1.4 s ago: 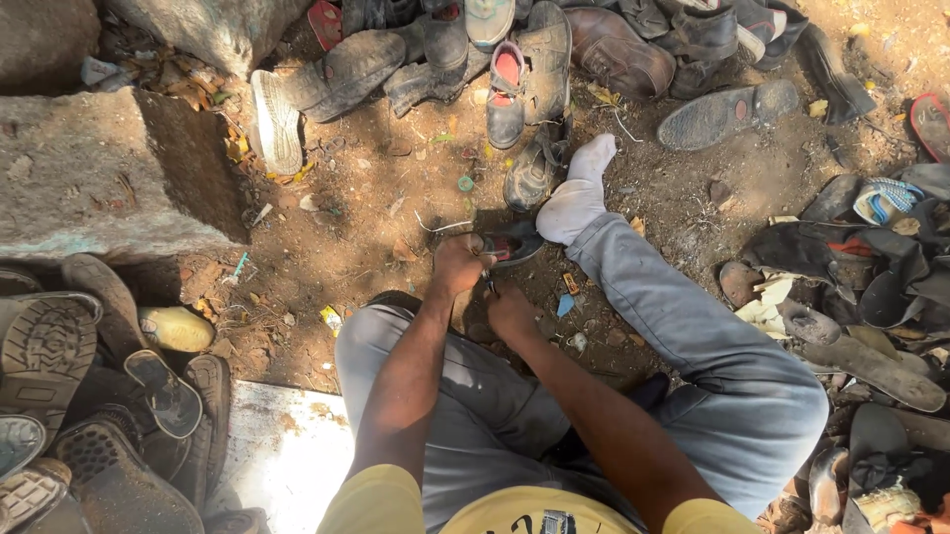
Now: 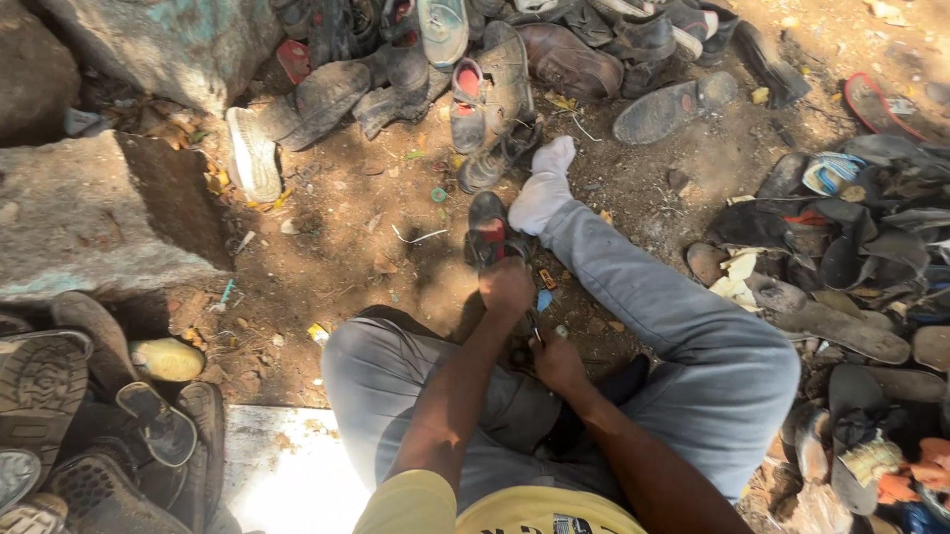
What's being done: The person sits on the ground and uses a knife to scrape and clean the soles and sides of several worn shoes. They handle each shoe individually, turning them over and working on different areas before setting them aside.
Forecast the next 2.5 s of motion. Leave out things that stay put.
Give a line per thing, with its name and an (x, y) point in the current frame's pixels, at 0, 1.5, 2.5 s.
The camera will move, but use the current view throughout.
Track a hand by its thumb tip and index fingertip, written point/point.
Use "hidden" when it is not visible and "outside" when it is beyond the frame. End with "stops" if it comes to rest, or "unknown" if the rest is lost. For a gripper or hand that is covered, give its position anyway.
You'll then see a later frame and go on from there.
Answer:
black shoe with red insole: (490, 234) (488, 225) (445, 262)
knife: (536, 332) (509, 310) (516, 282)
left hand: (526, 267)/(516, 269) (490, 237)/(491, 234) (499, 260)/(491, 255)
right hand: (532, 338)/(536, 333) (506, 325)/(512, 327) (522, 297)/(519, 293)

